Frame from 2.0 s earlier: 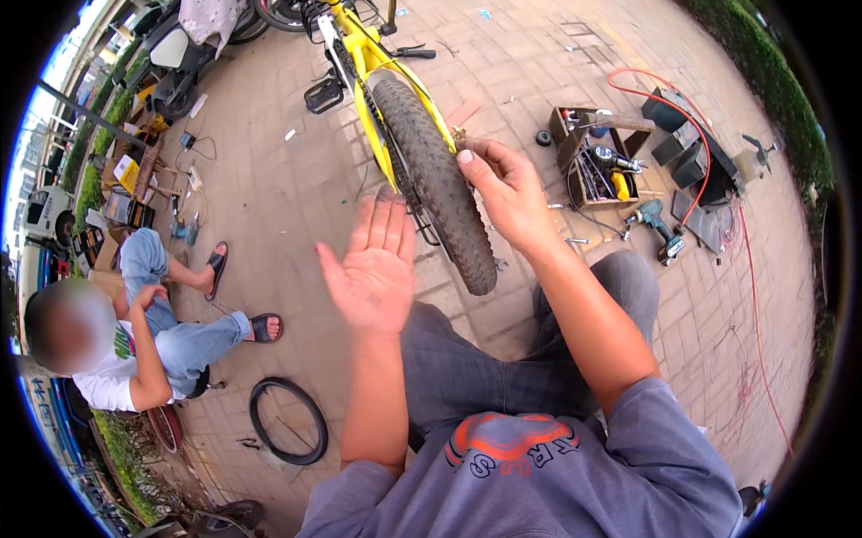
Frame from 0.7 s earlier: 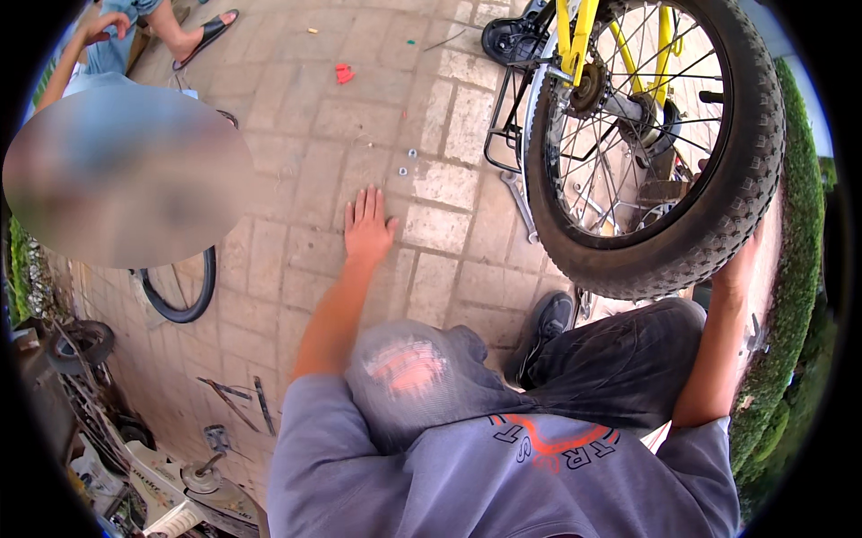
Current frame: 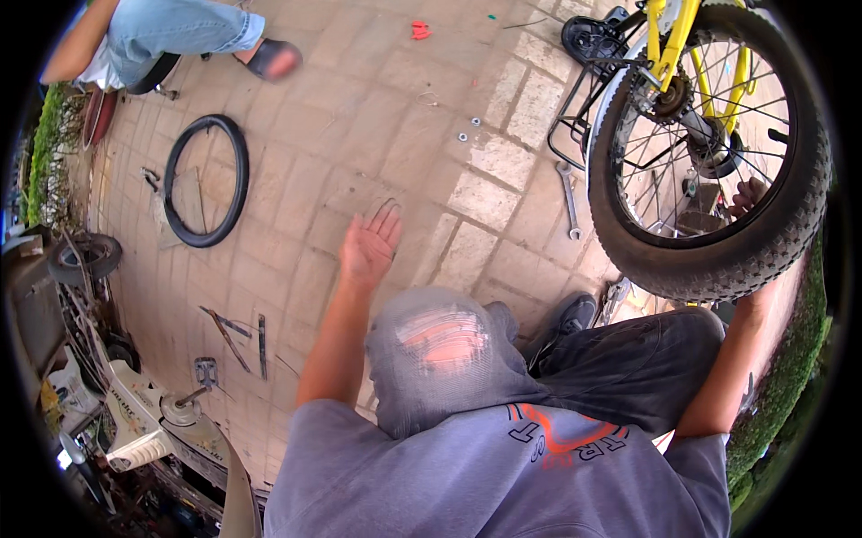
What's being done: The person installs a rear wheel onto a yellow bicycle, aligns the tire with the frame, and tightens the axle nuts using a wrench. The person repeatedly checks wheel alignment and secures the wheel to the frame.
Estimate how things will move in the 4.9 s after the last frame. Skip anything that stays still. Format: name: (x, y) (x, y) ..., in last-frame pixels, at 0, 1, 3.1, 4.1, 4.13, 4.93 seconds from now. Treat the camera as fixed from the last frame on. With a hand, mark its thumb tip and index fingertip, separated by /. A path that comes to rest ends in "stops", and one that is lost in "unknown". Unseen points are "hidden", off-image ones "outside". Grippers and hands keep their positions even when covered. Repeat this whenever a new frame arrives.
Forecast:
rear bicycle wheel with knobby tire: (703, 155) (705, 156) (697, 138) (741, 150) (751, 152) (790, 167)
left hand: (364, 216)/(380, 207) (439, 228)/(423, 200) (436, 230)/(422, 196) (335, 54)/(441, 44) (340, 25)/(468, 20) (782, 241)/(764, 181)
right hand: (760, 197)/(750, 179) (768, 206)/(757, 181) (722, 202)/(717, 189) (799, 212)/(797, 188) (802, 211)/(801, 185) (755, 233)/(779, 166)

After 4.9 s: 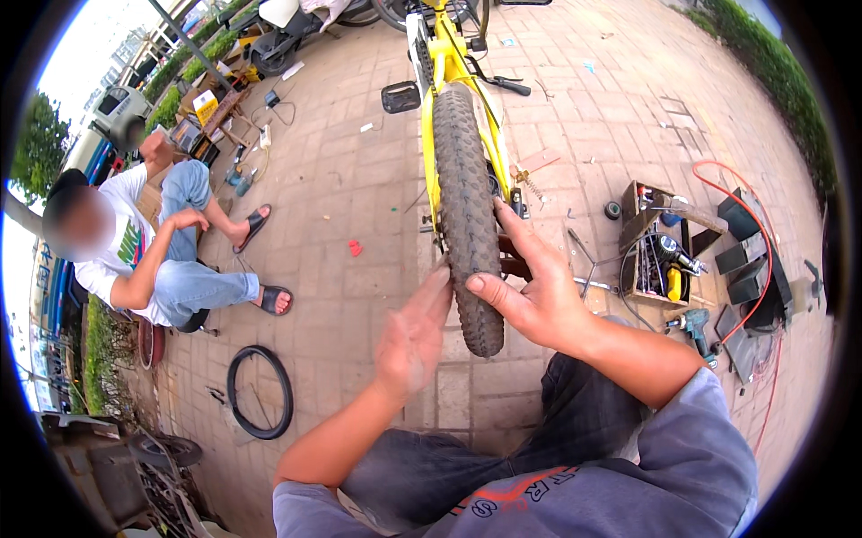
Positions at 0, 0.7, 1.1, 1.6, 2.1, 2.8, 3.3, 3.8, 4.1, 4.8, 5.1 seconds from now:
left hand: (390, 310)/(452, 251) (345, 268)/(398, 251) (499, 311)/(467, 224) (509, 255)/(465, 179) (463, 366)/(452, 284) (455, 343)/(408, 238) (489, 378)/(432, 274) (336, 306)/(403, 264) (372, 296)/(398, 300) (501, 310)/(458, 260) (485, 326)/(449, 282)
right hand: (470, 283)/(497, 203) (473, 282)/(498, 202) (472, 275)/(494, 197) (482, 293)/(498, 197) (485, 296)/(494, 202) (487, 295)/(500, 198) (485, 288)/(498, 194) (487, 293)/(498, 199) (534, 212)/(544, 158) (518, 252)/(526, 200) (505, 251)/(515, 193)

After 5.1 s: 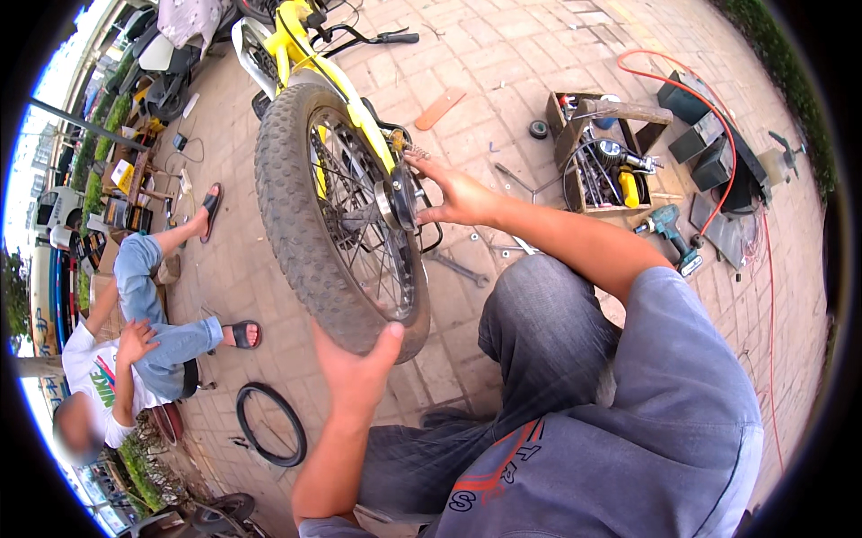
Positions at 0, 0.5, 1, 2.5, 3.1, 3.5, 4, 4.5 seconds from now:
rear bicycle wheel with knobby tire: (343, 218) (336, 227) (339, 229) (333, 227) (346, 225) (366, 195) (387, 203) (386, 196)
left hand: (397, 326)/(349, 289) (408, 353)/(366, 316) (415, 355)/(375, 321) (400, 328)/(348, 279) (412, 319)/(365, 279) (421, 299)/(368, 251) (443, 307)/(375, 249) (424, 320)/(371, 259)
right hand: (418, 220)/(409, 156) (422, 246)/(403, 159) (425, 242)/(402, 167) (391, 206)/(398, 221) (393, 232)/(403, 227) (412, 195)/(412, 211) (432, 207)/(422, 214) (435, 199)/(430, 204)

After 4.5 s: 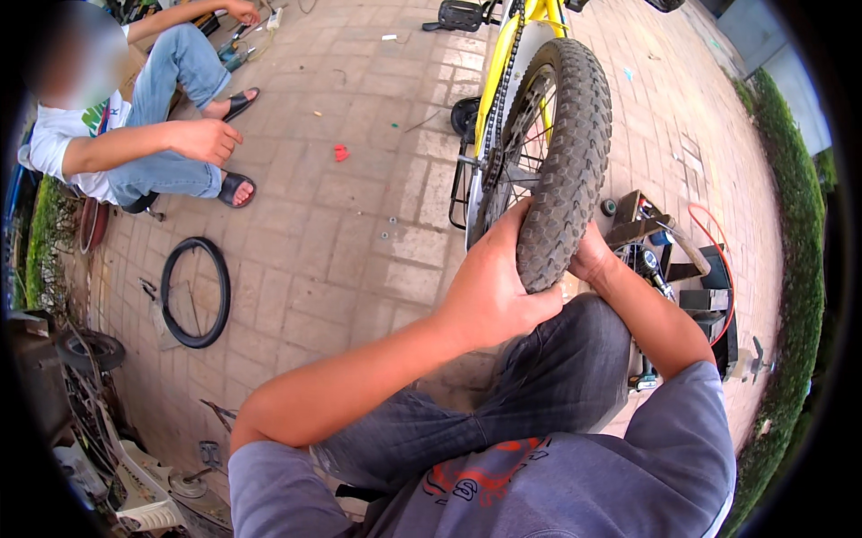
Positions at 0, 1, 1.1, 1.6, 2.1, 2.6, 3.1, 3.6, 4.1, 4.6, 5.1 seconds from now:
rear bicycle wheel with knobby tire: (545, 168) (544, 156) (543, 159) (529, 174) (536, 180) (529, 178) (532, 168) (497, 158) (480, 158) (512, 160) (555, 161)
left hand: (556, 286)/(539, 206) (589, 263)/(556, 185) (563, 252)/(537, 186) (474, 174)/(472, 158) (468, 185)/(466, 174) (473, 184)/(467, 172) (469, 177)/(464, 164) (451, 187)/(453, 167) (497, 207)/(465, 142) (559, 231)/(526, 147) (547, 202)/(498, 113)
right hand: (559, 200)/(537, 199) (557, 180)/(537, 175) (557, 178)/(540, 174) (557, 181)/(545, 183) (562, 191)/(546, 181) (556, 187)/(548, 189) (557, 179)/(544, 183) (528, 196)/(525, 181) (529, 203)/(538, 184) (532, 180)/(535, 160) (540, 173)/(536, 160)

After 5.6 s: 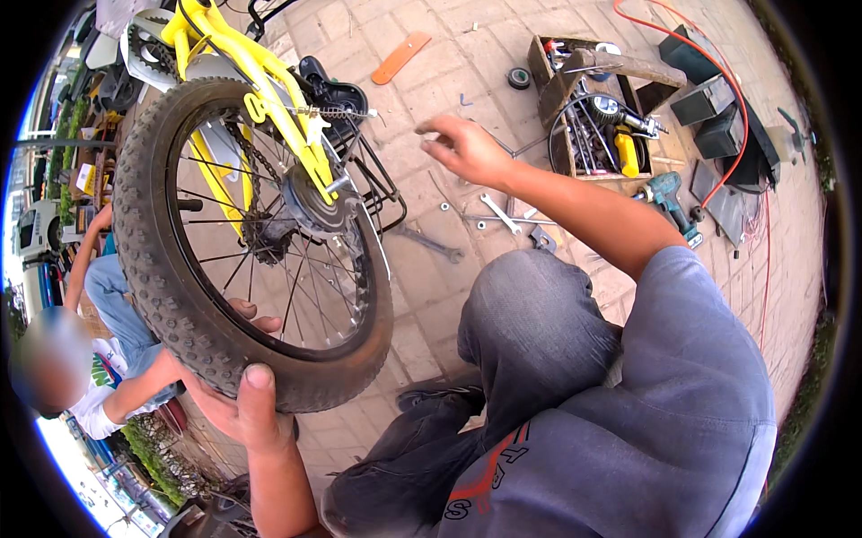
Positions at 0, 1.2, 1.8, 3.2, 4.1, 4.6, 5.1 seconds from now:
rear bicycle wheel with knobby tire: (256, 242) (279, 250) (286, 246) (227, 261) (223, 280) stops
black kickstand with spring: (541, 239) (541, 239) (541, 239) (547, 229) (401, 171) (403, 227) (370, 228)
left hand: (254, 370)/(191, 297) (204, 387)/(190, 310) (183, 401)/(197, 319) (254, 370)/(240, 303) (258, 348)/(249, 302) (256, 345)/(249, 296) (247, 337)/(244, 291)
right hand: (427, 150)/(422, 136) (515, 213)/(514, 205) (523, 209)/(529, 203) (565, 250)/(561, 242) (460, 169)/(455, 139) (414, 232)/(431, 201) (375, 243)/(391, 214)

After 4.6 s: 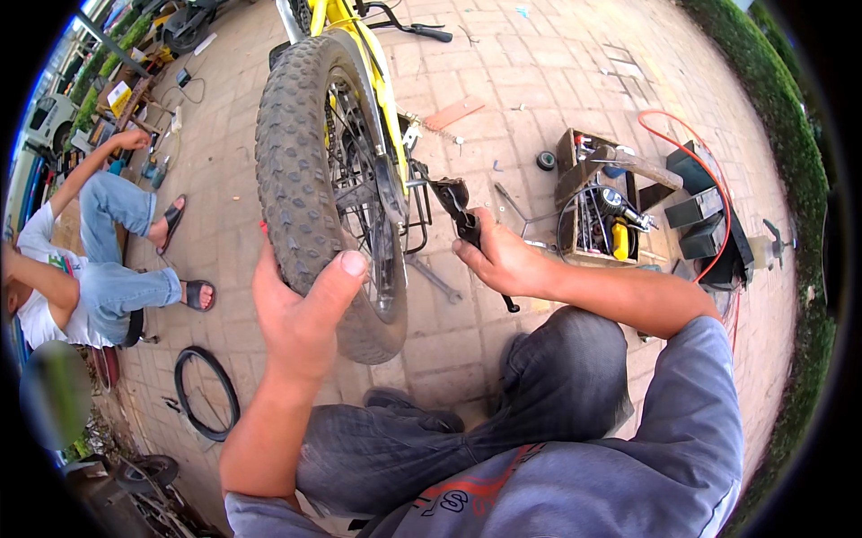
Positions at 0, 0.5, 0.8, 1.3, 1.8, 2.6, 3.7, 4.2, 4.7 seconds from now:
rear bicycle wheel with knobby tire: (334, 198) (336, 194) (341, 190) (366, 195) (359, 202) (364, 182) (343, 184) (355, 183) (364, 186)
black kickstand with spring: (467, 226) (436, 222) (423, 236) stops
small silver axle nut: hidden hidden hidden hidden (485, 257) (435, 205) (426, 191) hidden hidden
left hand: (346, 258)/(333, 226) (344, 246)/(332, 219) (342, 245)/(328, 217) (316, 239)/(307, 207) (274, 238)/(269, 186) (325, 243)/(282, 190) (352, 276)/(338, 237) (343, 276)/(320, 231) (332, 269)/(315, 226)
right hand: (456, 244)/(472, 226) (422, 243)/(436, 227) (408, 266)/(425, 239) (458, 224)/(450, 228) (485, 272)/(485, 269) (442, 213)/(437, 210) (426, 192)/(427, 180) (429, 163)/(425, 201) (437, 155)/(435, 210)

